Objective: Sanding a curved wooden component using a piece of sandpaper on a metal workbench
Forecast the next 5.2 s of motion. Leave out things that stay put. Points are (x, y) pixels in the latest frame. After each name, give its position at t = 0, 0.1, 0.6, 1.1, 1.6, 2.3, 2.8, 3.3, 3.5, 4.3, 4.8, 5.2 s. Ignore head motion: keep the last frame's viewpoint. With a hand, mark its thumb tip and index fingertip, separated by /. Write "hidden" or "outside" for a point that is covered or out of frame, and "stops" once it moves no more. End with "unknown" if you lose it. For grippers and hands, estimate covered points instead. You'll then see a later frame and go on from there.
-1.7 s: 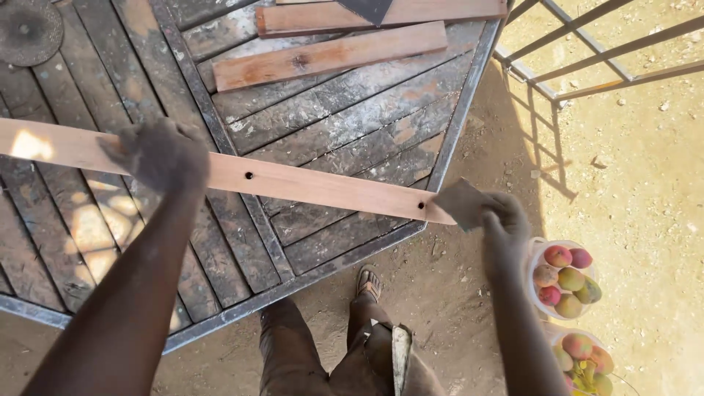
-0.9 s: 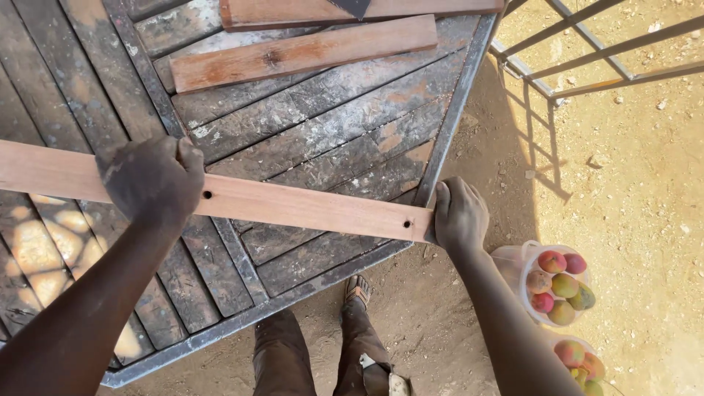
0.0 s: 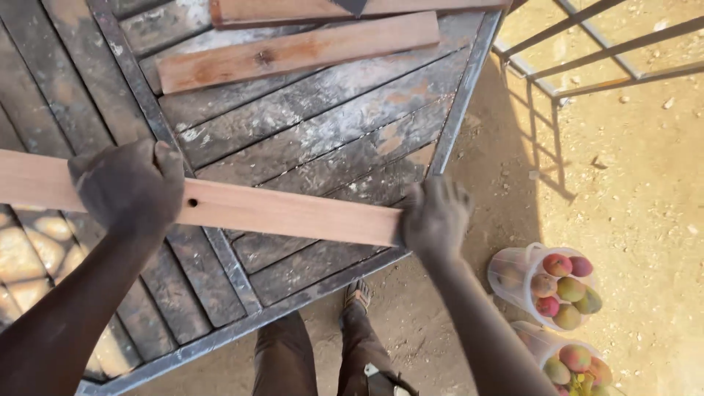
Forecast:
long curved wooden piece with drilled holes: (33, 181) (25, 185) (63, 188) (55, 190) (4, 177) outside (5, 179) outside outside outside outside outside
small dark piece of sandpaper: (404, 225) (434, 235) (432, 234) (428, 231) (398, 222) (425, 233) (435, 240) (306, 222) (398, 223) (267, 214) (414, 216) (200, 180)
left hand: (167, 147)/(168, 168) (161, 145)/(165, 168) (160, 151)/(158, 167) (157, 145)/(160, 155) (163, 148)/(165, 167) (159, 146)/(156, 170) (171, 148)/(166, 165) (101, 138)/(106, 155) (32, 108)/(46, 134) (13, 114)/(34, 135) (24, 114)/(32, 132) (16, 116)/(23, 122)
right hand: (411, 186)/(416, 200) (447, 191)/(452, 202) (452, 193)/(450, 204) (440, 184)/(440, 198) (403, 177)/(410, 189) (431, 199)/(437, 209) (449, 201)/(450, 213) (302, 178)/(320, 186) (401, 183)/(406, 195) (286, 173)/(296, 174) (416, 170)/(424, 183) (199, 135)/(227, 148)

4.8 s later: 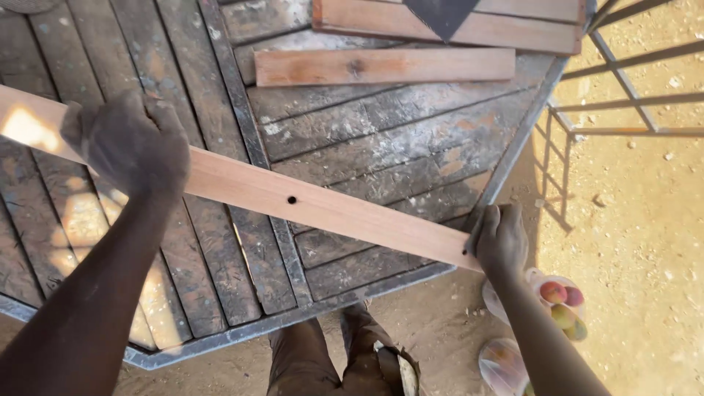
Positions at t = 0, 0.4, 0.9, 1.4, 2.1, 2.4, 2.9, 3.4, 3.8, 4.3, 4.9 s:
long curved wooden piece with drilled holes: (49, 125) (41, 123) (31, 128) (88, 138) (86, 140) (56, 137) (54, 126) (62, 131) (66, 130) (59, 126) (87, 138)
small dark piece of sandpaper: (474, 239) (303, 182) (291, 196) (388, 235) (380, 222) (67, 131) (274, 182) (305, 202) (105, 138) (383, 208) (138, 156)
left hand: (150, 96)/(150, 112) (143, 97)/(144, 102) (134, 96)/(142, 114) (40, 54)/(56, 76) (28, 52)/(40, 76) outside/(13, 72) outside/(17, 69) outside/(30, 70) outside/(29, 74) outside/(25, 68) (67, 79)/(64, 94)
right hand: (486, 199)/(486, 210) (315, 143)/(328, 155) (305, 165)/(318, 171) (393, 201)/(398, 201) (394, 182)/(402, 190) (77, 97)/(108, 96) (291, 141)/(304, 152) (318, 165)/(335, 169) (116, 110)/(142, 113) (406, 182)/(405, 194) (133, 106)/(166, 107)

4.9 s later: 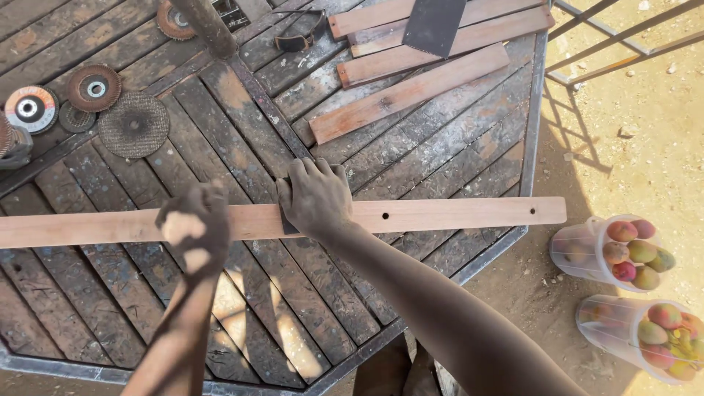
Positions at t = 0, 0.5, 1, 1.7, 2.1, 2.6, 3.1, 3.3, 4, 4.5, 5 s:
long curved wooden piece with drilled holes: (236, 222) (215, 226) (234, 219) (223, 212) (224, 221) (204, 228) (176, 230) (181, 225) (168, 219) (218, 219) (207, 219)
small dark piece of sandpaper: (287, 218) (365, 211) (527, 193) (565, 202) (384, 210) (367, 214) (368, 217) (318, 221) (175, 233) (239, 239) (198, 232)
left hand: (220, 185)/(214, 197) (261, 187)/(251, 199) (265, 179)/(258, 187) (269, 176)/(265, 190) (275, 172)/(278, 188) (267, 177)/(276, 191) (179, 189)/(183, 191) (142, 202)/(133, 198) (150, 209)/(134, 242) (174, 206)/(194, 236) (182, 206)/(199, 230)
right hand: (278, 184)/(294, 178) (366, 176)/(365, 180) (533, 164)/(534, 173) (580, 176)/(579, 182) (378, 184)/(390, 177) (355, 188)/(365, 180) (356, 186)/(361, 184) (306, 190)/(312, 186) (140, 215)/(163, 200) (218, 220)/(226, 204) (173, 222)/(189, 206)

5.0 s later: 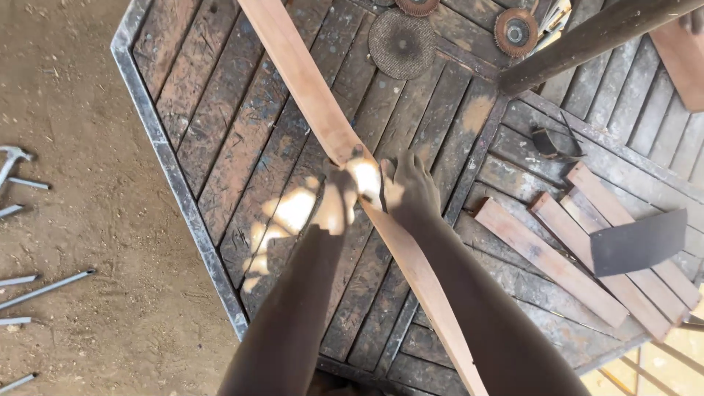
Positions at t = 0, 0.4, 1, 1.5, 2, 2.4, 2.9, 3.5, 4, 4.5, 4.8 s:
long curved wooden piece with drilled holes: (354, 163) (348, 162) (336, 147) (335, 140) (340, 142) (345, 148) (342, 151) (350, 156) (340, 156) (351, 173) (364, 193)
small dark piece of sandpaper: (380, 192) (393, 235) (349, 169) (348, 158) (359, 154) (359, 164) (363, 190) (384, 234) (340, 197) (439, 328) (442, 334)
left hand: (362, 141)/(334, 156) (365, 145)/(322, 156) (339, 118)/(309, 127) (334, 116)/(307, 123) (335, 114)/(308, 124) (333, 114)/(309, 127) (330, 110)/(307, 121) (336, 111)/(306, 116) (335, 111)/(303, 118) (336, 152)/(326, 161) (399, 261)/(387, 266)
right hand: (380, 169)/(395, 170) (397, 208)/(409, 212) (342, 160)/(362, 155) (355, 153)/(370, 157) (337, 139)/(351, 145) (346, 143)/(359, 143) (360, 176)/(371, 161) (381, 206)/(397, 192) (352, 186)/(370, 163) (454, 313)/(461, 301) (459, 320)/(465, 300)

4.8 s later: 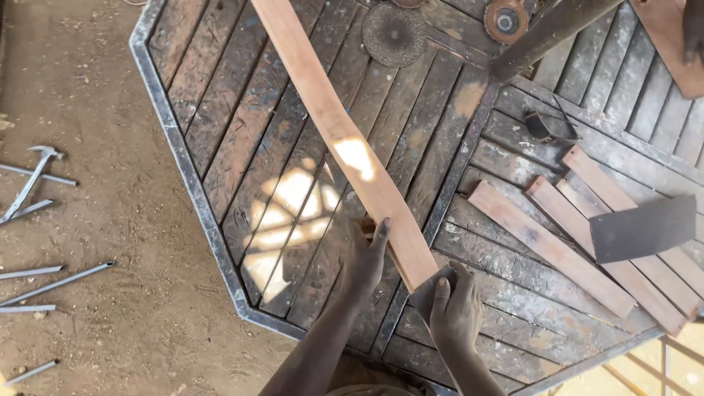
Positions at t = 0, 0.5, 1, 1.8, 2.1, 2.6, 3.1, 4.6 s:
long curved wooden piece with drilled holes: (352, 154) (363, 185) (366, 189) (356, 190) (356, 186) (361, 185) (358, 184) (361, 180)
small dark piece of sandpaper: (430, 295) (434, 302) (429, 282) (423, 291) (408, 258) (419, 275) (422, 262) (416, 252)
left hand: (385, 218)/(375, 226) (429, 301)/(414, 305) (414, 282)/(404, 281) (428, 329)/(415, 294) (421, 294)/(401, 261) (432, 313)/(409, 276) (432, 301)/(414, 275) (421, 288)/(409, 266)
right hand: (445, 280)/(453, 264) (445, 293)/(461, 268) (419, 348)/(426, 305) (438, 316)/(416, 283) (425, 280)/(398, 254) (431, 300)/(407, 270) (436, 290)/(418, 262) (422, 275)/(397, 256)

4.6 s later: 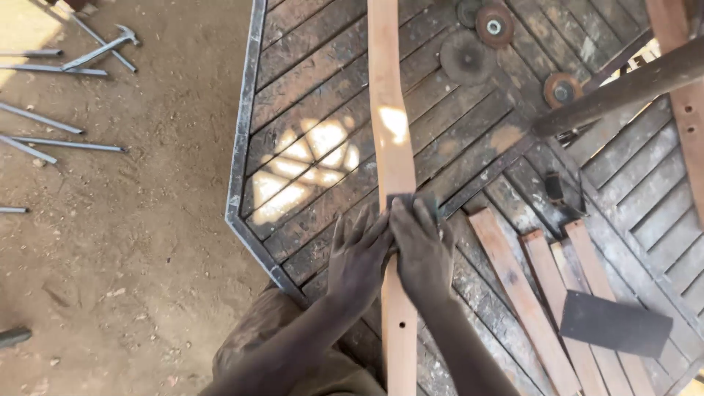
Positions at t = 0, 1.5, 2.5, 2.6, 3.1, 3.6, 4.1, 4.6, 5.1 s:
long curved wooden piece with drilled holes: (392, 128) (380, 131) (376, 108) (371, 106) (363, 97) (361, 99) (358, 89) stops
small dark piece of sandpaper: (407, 213) (403, 214) (389, 141) (374, 96) (371, 95) (376, 113) (380, 110) (376, 101) (373, 108)
left hand: (397, 245)/(396, 222) (394, 248)/(392, 226) (423, 208)/(377, 174) (415, 212)/(367, 181) (410, 168)/(370, 140) stops
right hand: (402, 239)/(389, 211) (395, 236)/(386, 213) (384, 149)/(381, 134) (372, 109)/(372, 91) (371, 109)/(373, 93) (386, 108)/(375, 104) (398, 123)/(392, 124) (395, 117)/(389, 113) (381, 112)/(381, 114)

